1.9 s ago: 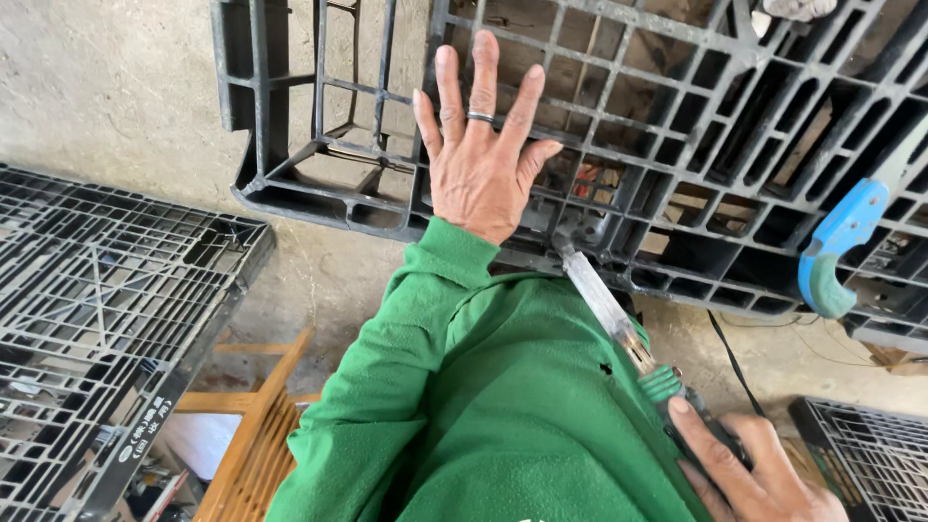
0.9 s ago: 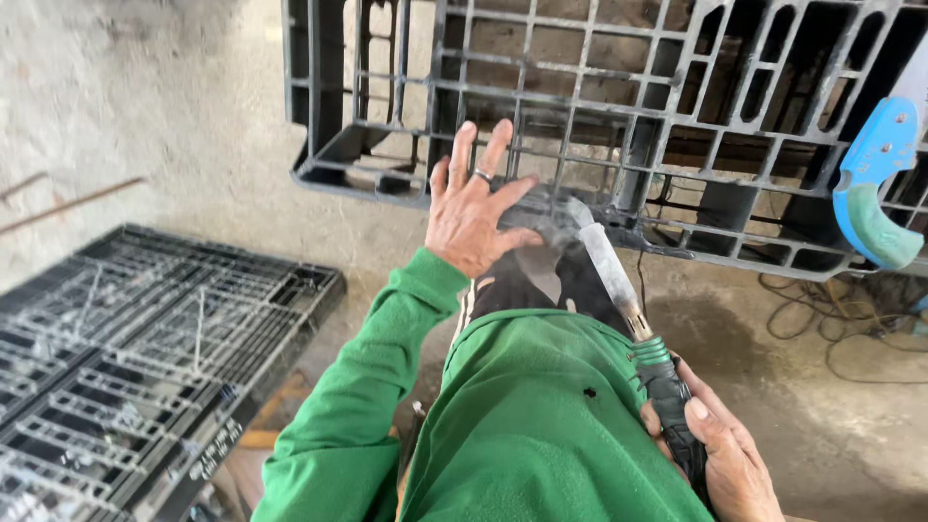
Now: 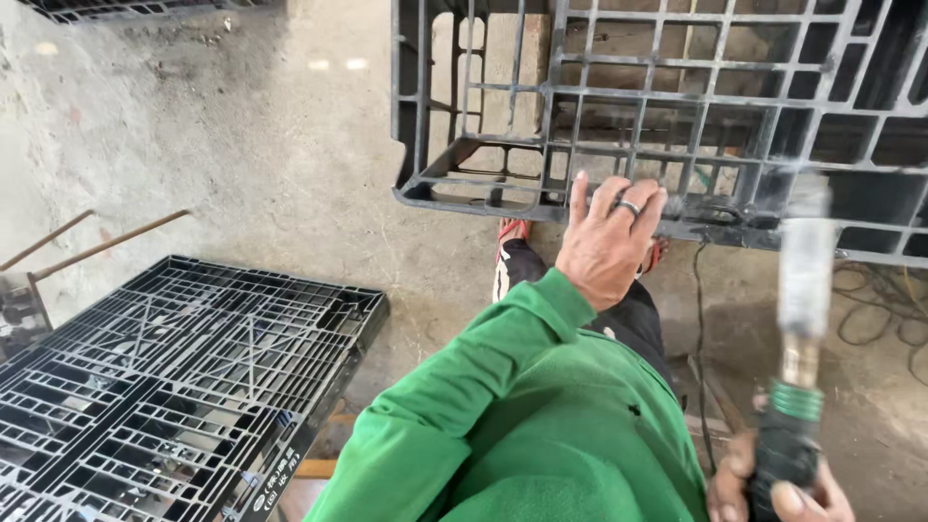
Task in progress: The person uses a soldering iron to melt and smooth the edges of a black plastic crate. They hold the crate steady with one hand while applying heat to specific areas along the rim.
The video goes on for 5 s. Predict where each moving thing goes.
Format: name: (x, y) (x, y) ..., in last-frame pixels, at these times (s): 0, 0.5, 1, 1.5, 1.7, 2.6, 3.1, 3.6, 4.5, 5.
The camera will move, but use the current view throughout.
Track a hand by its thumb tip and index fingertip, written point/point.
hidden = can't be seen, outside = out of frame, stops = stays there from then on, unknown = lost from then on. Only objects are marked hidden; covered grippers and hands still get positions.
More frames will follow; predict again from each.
soldering iron with green and black handle: (799, 362) (771, 399) (714, 375) (732, 363) (729, 386) (766, 328) (657, 358) (663, 340) (680, 327) (755, 345)
left hand: (642, 234)/(659, 189) (637, 238)/(646, 207) (632, 246)/(640, 203) (627, 240)/(649, 191) (613, 239)/(647, 193) (618, 247)/(644, 201) (611, 245)/(634, 202) (605, 236)/(627, 199) (606, 232)/(623, 193) (712, 81)/(702, 13)
right hand: (788, 478)/(755, 417) (737, 491)/(797, 447) (701, 465)/(748, 412) (730, 459)/(771, 402) (738, 495)/(767, 430) (798, 432)/(819, 365) (663, 442)/(652, 410) (672, 410)/(644, 394) (693, 396)/(653, 389) (752, 440)/(794, 376)

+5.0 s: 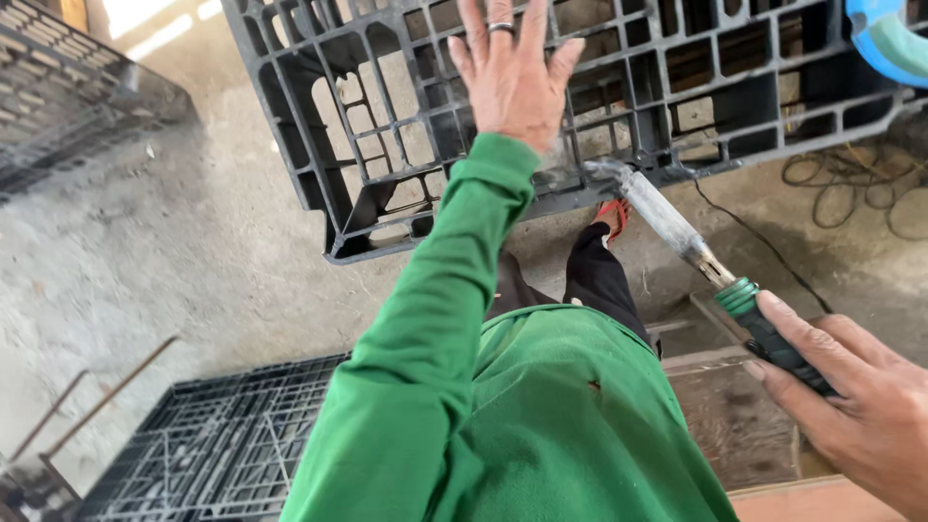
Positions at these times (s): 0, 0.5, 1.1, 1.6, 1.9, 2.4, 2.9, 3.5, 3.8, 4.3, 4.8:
soldering iron with green and black handle: (719, 276) (724, 206) (802, 157) (767, 275) (754, 287) (716, 292) (700, 305) (686, 304) (671, 297) (666, 295) (670, 316)
left hand: (573, 46)/outside (581, 45)/outside (575, 48)/outside (574, 136)/(566, 109) (615, 171)/(611, 154) (623, 107)/(628, 49) (614, 98)/(630, 16) (610, 96)/(636, 55) (615, 120)/(642, 92) (596, 124)/(602, 102) (596, 126)/(599, 103)
right hand: (752, 371)/(767, 293) (818, 274)/(772, 198) (883, 214)/(827, 141) (814, 341)/(793, 307) (790, 357)/(784, 306) (726, 363)/(752, 303) (697, 382)/(739, 318) (667, 381)/(712, 319) (642, 364)/(689, 313) (645, 367)/(687, 305) (651, 386)/(639, 374)

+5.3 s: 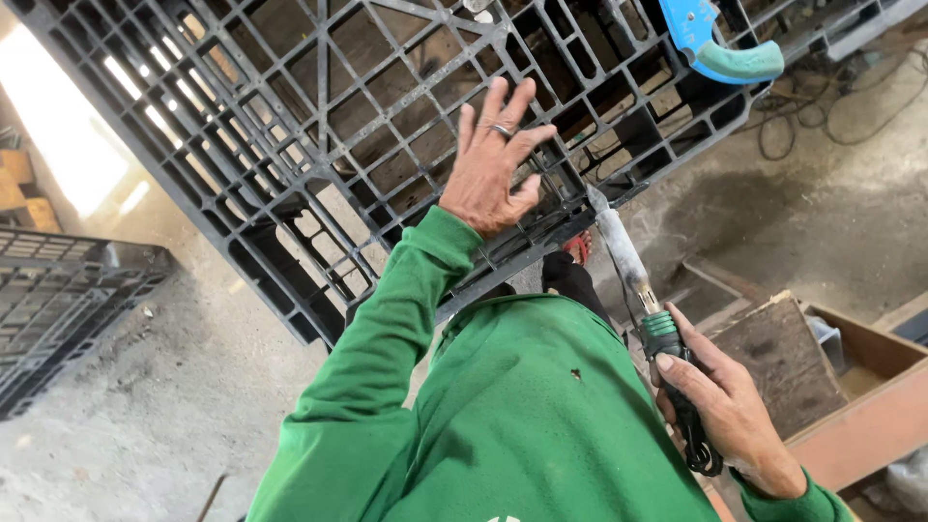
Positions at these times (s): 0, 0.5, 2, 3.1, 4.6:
soldering iron with green and black handle: (650, 303) (674, 280) (664, 286) (618, 306) (688, 261)
left hand: (531, 172)/(549, 127) (539, 139)/(509, 86) (545, 138)/(516, 84) (538, 146)/(509, 90) (539, 138)/(509, 78)
right hand: (669, 362)/(668, 309) (710, 335)/(686, 288) (694, 336)/(681, 287) (631, 357)/(638, 313) (752, 349)/(723, 266)

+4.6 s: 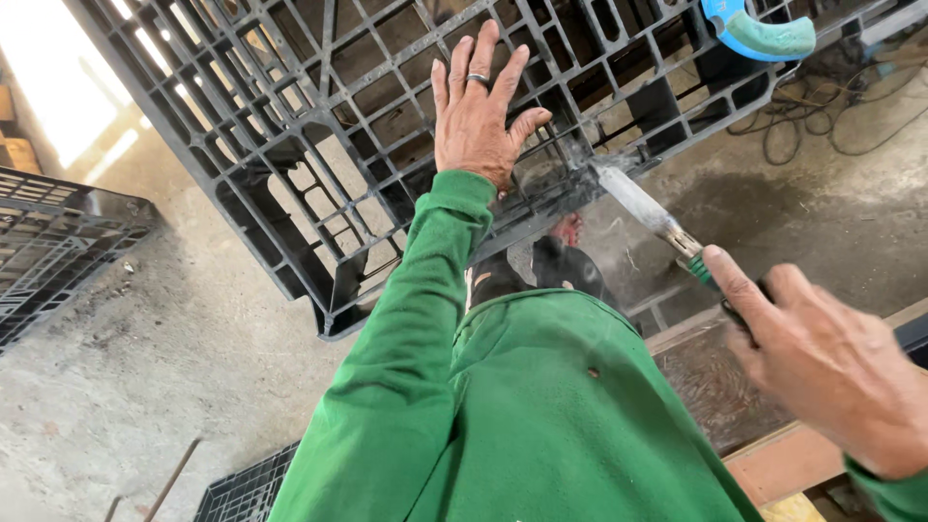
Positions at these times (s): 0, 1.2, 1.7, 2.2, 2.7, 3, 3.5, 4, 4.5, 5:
soldering iron with green and black handle: (689, 248) (656, 220) (686, 203) (773, 293) (735, 259) (745, 263) (703, 240) (779, 256) (671, 272) (683, 261)
right hand: (743, 338)/(723, 254) (735, 288)/(659, 224) (779, 281)/(704, 223) (824, 395)/(812, 314) (851, 342)/(798, 302) (851, 345)/(815, 311) (776, 313)/(751, 252) (803, 357)/(806, 281) (716, 339)/(689, 293) (723, 323)/(697, 280)

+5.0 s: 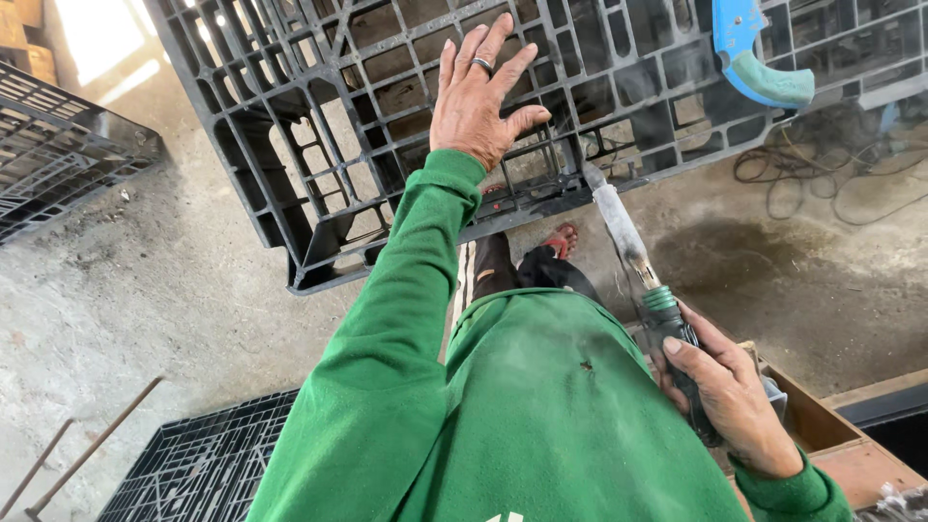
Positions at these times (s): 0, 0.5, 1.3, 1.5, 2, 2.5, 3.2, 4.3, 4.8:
soldering iron with green and black handle: (650, 281) (652, 277) (646, 262) (641, 262) (626, 250) (611, 223) (600, 236) (552, 262) (542, 234)
left hand: (549, 119)/(533, 47) (550, 115)/(536, 45) (526, 165)/(527, 150) (527, 166)/(527, 157) (532, 170)/(525, 164) (532, 137)/(511, 150) (505, 160)/(502, 144) (475, 183)/(470, 183) unknown
right hand: (673, 343)/(659, 303) (676, 348)/(657, 317) (665, 340)/(679, 286) (663, 339)/(671, 285) (647, 335)/(649, 297) (643, 298)/(627, 250) (629, 312)/(614, 255) (554, 342)/(565, 279) (522, 308)/(540, 242)

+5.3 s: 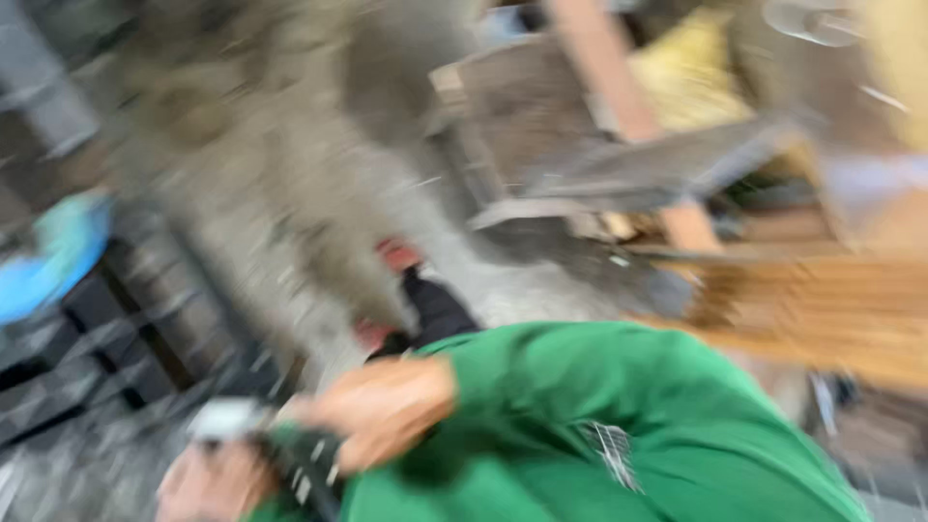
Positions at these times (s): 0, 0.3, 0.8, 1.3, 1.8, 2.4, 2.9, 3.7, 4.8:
soldering iron with green and black handle: (276, 423) (276, 433) (240, 430) (230, 434) (284, 396) (278, 389) (277, 379) (275, 391) (260, 464)
right hand: (355, 462)/(292, 432) (364, 457)/(298, 410) (350, 406)/(256, 396) (343, 410)/(246, 397) (359, 388)/(315, 368) (348, 375)/(300, 362) (345, 362)/(297, 349) (346, 379)/(302, 362) (356, 475)/(266, 457)

